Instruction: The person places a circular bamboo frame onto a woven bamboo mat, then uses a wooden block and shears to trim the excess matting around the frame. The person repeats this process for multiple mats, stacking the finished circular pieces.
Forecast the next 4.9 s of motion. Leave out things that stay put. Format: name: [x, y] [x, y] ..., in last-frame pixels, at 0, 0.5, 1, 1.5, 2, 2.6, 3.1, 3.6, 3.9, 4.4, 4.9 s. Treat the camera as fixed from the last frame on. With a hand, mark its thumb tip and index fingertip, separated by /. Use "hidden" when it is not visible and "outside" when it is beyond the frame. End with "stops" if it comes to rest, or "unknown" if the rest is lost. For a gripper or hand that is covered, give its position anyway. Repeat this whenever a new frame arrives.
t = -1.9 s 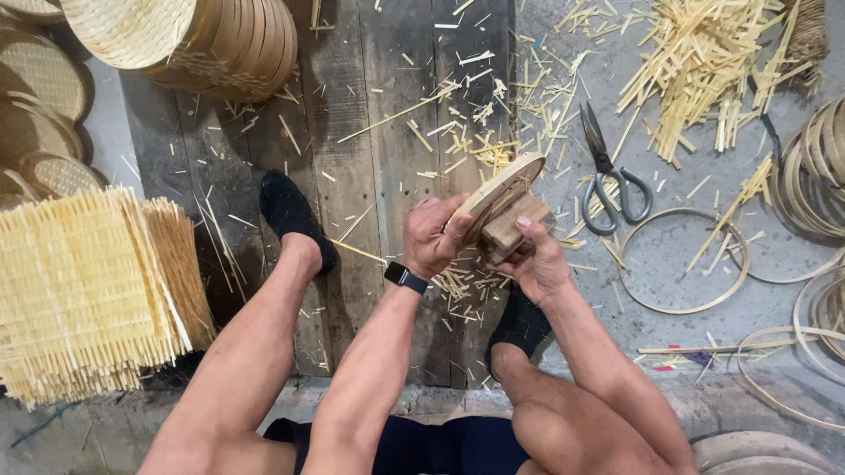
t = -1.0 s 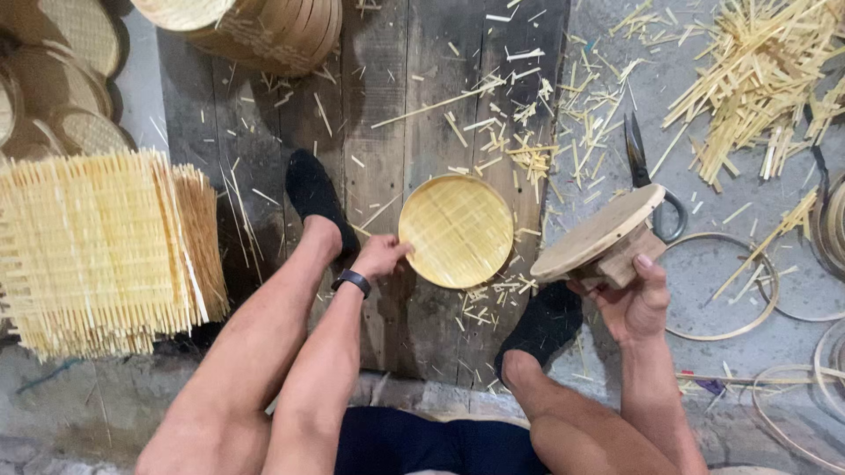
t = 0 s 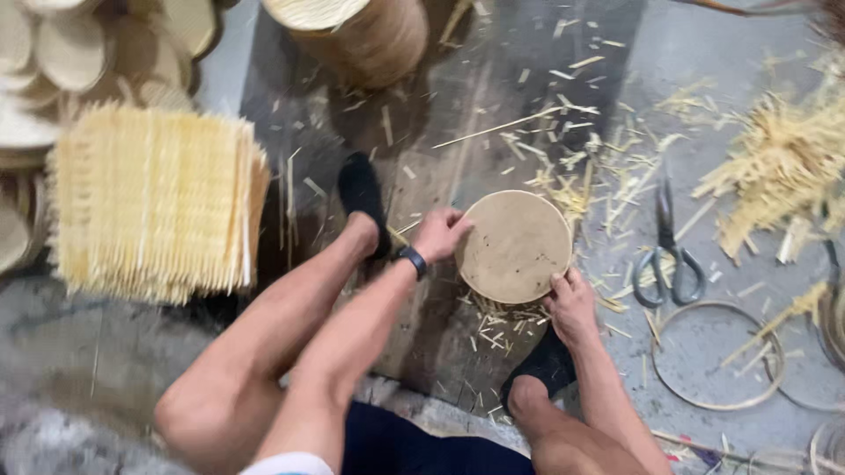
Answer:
round wooden mold with block handle: [514, 247] [500, 235] [500, 235] [500, 235] hidden hidden hidden hidden hidden hidden hidden
woven bamboo mat: [156, 198] [132, 231] [131, 235] [114, 239] [507, 239] [501, 238] [511, 238] [512, 240] [522, 237] [518, 247] [518, 247]
circular bamboo frame: [717, 356] [717, 356] [717, 356] [717, 356] [717, 356] [717, 356] [717, 356] [717, 356] [736, 363] [783, 408] outside
left hand: [470, 221]/[463, 219] [228, 213]/[166, 197] [224, 230]/[165, 209] [86, 178]/[95, 152] [477, 308]/[485, 291] [446, 242]/[434, 227] [480, 301]/[481, 306] [472, 297]/[472, 298] [475, 296]/[474, 297] [531, 361]/[531, 366] [570, 288]/[610, 347]
right hand: [553, 272]/[546, 265] [549, 284]/[539, 285] [555, 274]/[548, 273] [573, 280]/[563, 280] [554, 268]/[560, 262] [549, 268]/[556, 263] [554, 272]/[562, 266] [635, 290]/[634, 289] [779, 359]/[811, 358] [822, 367]/[828, 364] [573, 353]/[583, 347]

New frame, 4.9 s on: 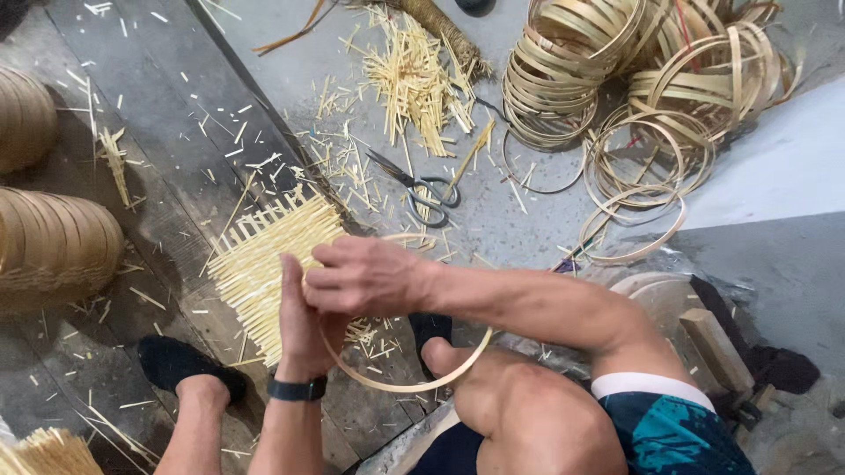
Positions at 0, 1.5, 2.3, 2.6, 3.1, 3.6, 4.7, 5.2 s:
woven bamboo mat: [280, 270] [280, 270] [280, 270] [280, 270] [280, 270] [280, 270] [285, 252] [276, 257]
circular bamboo frame: [407, 314] [284, 273] [301, 271] [300, 273] [293, 272] [293, 269] [281, 258] [272, 258]
left hand: [284, 260]/[352, 270] [189, 281]/[210, 297] [265, 299]/[256, 298] [260, 304]/[259, 306] [255, 299]/[254, 303] [259, 294]/[257, 298] [256, 225]/[255, 226] [262, 224]/[263, 223]
right hand: [319, 297]/[316, 287] [333, 201]/[339, 207] [347, 233]/[348, 221] [350, 235]/[352, 227] [342, 235]/[347, 226] [344, 234]/[350, 225] [314, 312]/[285, 287] [276, 232]/[268, 216]

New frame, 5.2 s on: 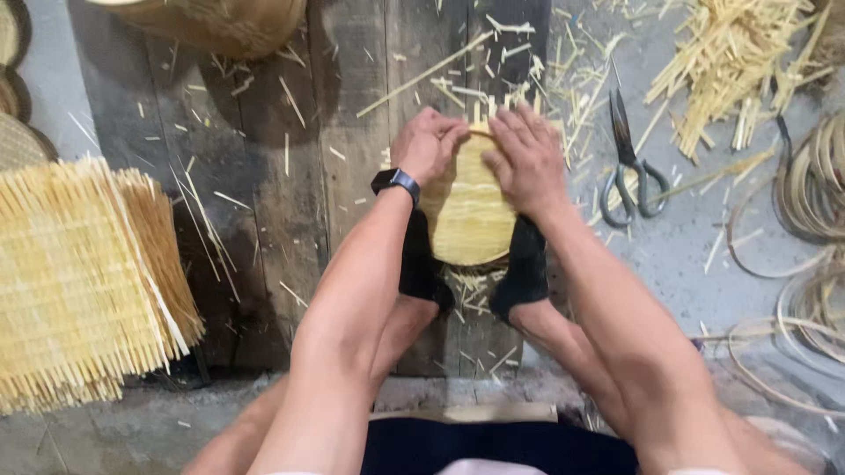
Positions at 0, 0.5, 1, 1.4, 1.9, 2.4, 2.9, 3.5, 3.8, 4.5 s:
round wooden mold with block handle: hidden hidden hidden hidden hidden [490, 216] [483, 289] [492, 227] [507, 238] [502, 235]
woven bamboo mat: [473, 195] [473, 209] [472, 217] [466, 219] [473, 227] [489, 225] [483, 293] [491, 233] [505, 243] [497, 238]
circular bamboo frame: [473, 197] [474, 211] [472, 218] [466, 220] [474, 229] [489, 227] [483, 292] [491, 233] [505, 243] [497, 238]
metal shears: [629, 162] [629, 162] [629, 162] [629, 162] [629, 162] [629, 162] [629, 162] [629, 162] [629, 162] [619, 193]
left hand: [465, 131]/[463, 127] [467, 142]/[454, 147] [415, 190]/[409, 190] [411, 184]/[412, 193] [428, 211]/[417, 203] [419, 227]/[422, 218] [385, 241]/[385, 230] [376, 227]/[375, 214] [397, 230]/[393, 215] [506, 266]/[495, 195]
right hand: [482, 157]/[487, 134] [500, 118]/[488, 129] [429, 156]/[449, 151] [427, 152]/[453, 156] [526, 171]/[524, 185] [587, 179]/[548, 186] [540, 300]/[541, 223] [478, 250]/[476, 187] [486, 259]/[488, 197] [634, 243]/[649, 221]

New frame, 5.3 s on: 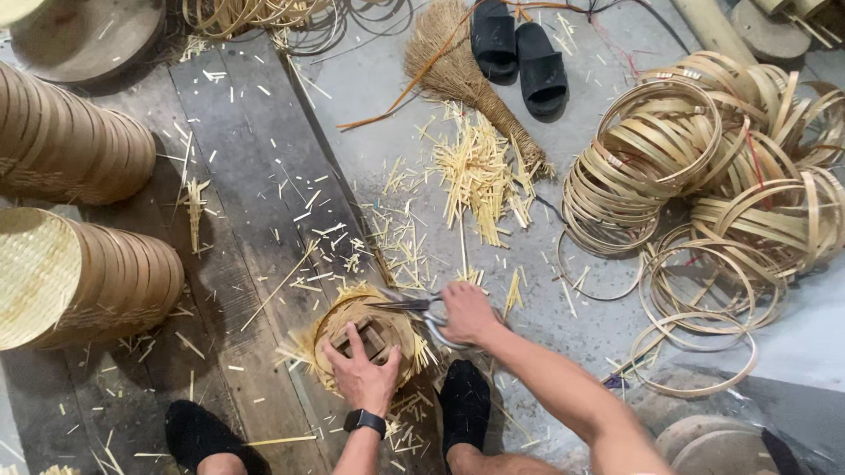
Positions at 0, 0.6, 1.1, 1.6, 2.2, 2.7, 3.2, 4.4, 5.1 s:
left hand: [396, 348]/[348, 322] [395, 354]/[359, 312] [391, 370]/[367, 324] [386, 330]/[346, 326] [386, 354]/[361, 329] [380, 355]/[333, 327] [376, 371]/[334, 326] [380, 359]/[330, 330] [377, 364]/[338, 326]
right hand: [430, 323]/[447, 294] [441, 310]/[443, 291] [450, 312]/[447, 297] [430, 309]/[447, 293] [451, 303]/[451, 291] [447, 302]/[451, 292] [445, 304]/[448, 293] [429, 318]/[440, 295] [438, 306]/[438, 293]

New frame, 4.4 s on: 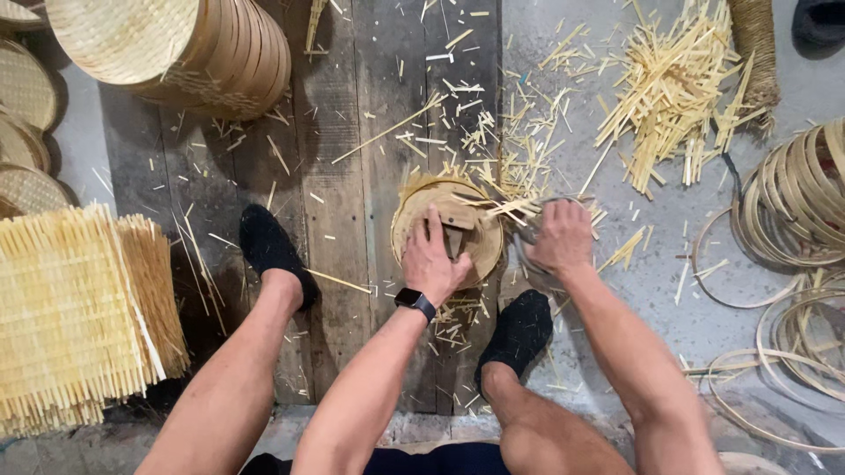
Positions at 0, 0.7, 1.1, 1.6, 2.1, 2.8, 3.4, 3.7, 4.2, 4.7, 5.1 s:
round wooden mold with block handle: [448, 234] [446, 239] [447, 240] [445, 240] [442, 242] [443, 248] [441, 252] [444, 253] [454, 266] stops
woven bamboo mat: [448, 234] [447, 239] [449, 240] [448, 239] [445, 240] [445, 246] [443, 249] [447, 249] [459, 260] stops
circular bamboo frame: [448, 234] [447, 239] [449, 240] [448, 239] [445, 240] [445, 246] [443, 249] [447, 249] [459, 260] stops
metal shears: [526, 222] [518, 213] [513, 212] [510, 214] [513, 216] [513, 221] [509, 224] [592, 195] [606, 204] stops
left hand: [464, 254]/[427, 202] [459, 258]/[437, 202] [482, 247]/[442, 206] [474, 262]/[455, 212] [467, 272]/[463, 219] [459, 284]/[441, 215] [442, 293]/[457, 224] [459, 274]/[453, 223] [458, 216]/[456, 212] [447, 210]/[439, 204] [406, 248]/[401, 247]
right hand: [525, 235]/[552, 217] [540, 226]/[548, 213] [531, 227]/[542, 211] [518, 228]/[538, 214] [528, 228]/[542, 222] [535, 225]/[543, 216] [531, 229]/[538, 216] [573, 210]/[602, 213] [496, 250]/[501, 246] [500, 253]/[505, 249] [502, 262]/[505, 265]

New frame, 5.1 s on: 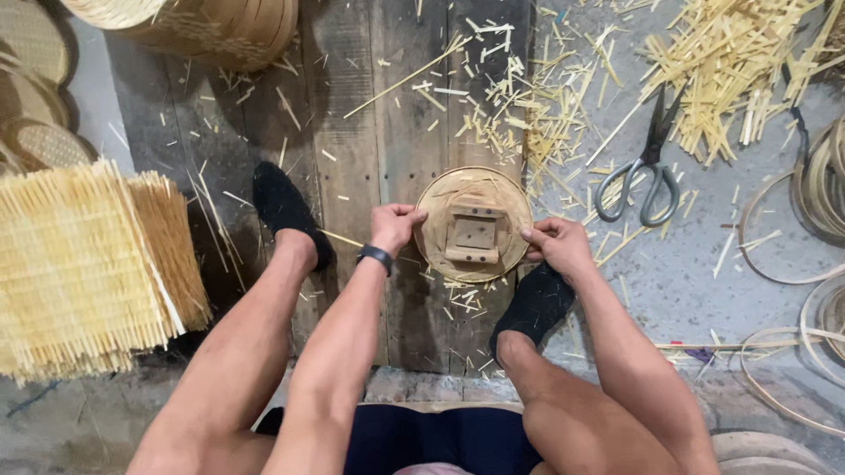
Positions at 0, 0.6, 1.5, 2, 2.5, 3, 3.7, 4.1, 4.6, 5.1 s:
round wooden mold with block handle: [473, 227] [480, 211] [499, 214] [509, 221] [553, 225] [569, 242] [470, 217] [454, 204] stops
woven bamboo mat: [473, 224] [480, 210] [489, 196] [501, 202] [450, 202] [451, 174] outside stops
circular bamboo frame: [473, 224] [480, 210] [489, 196] [501, 202] [450, 202] [451, 174] outside stops
woven bamboo mat: [77, 261] [77, 261] [77, 261] [77, 261] [77, 261] [77, 261] [77, 261] [77, 261] [75, 283] [96, 280]
left hand: [424, 213]/[419, 212] [445, 243]/[451, 251] [451, 252]/[446, 221] [490, 226]/[480, 195] [387, 196]/[392, 202] [406, 195]/[412, 205] [432, 204]/[423, 192] [182, 196]/[111, 169] [175, 261]/[78, 259] [173, 284]/[110, 277]
right hand: [526, 231]/[529, 233] [519, 240]/[517, 239] [513, 243]/[525, 218] [499, 241]/[506, 219] [580, 245]/[566, 215] [584, 258]/[581, 222] [532, 225]/[506, 221] [501, 231]/[493, 219] [513, 246]/[504, 251] [536, 244]/[523, 246]

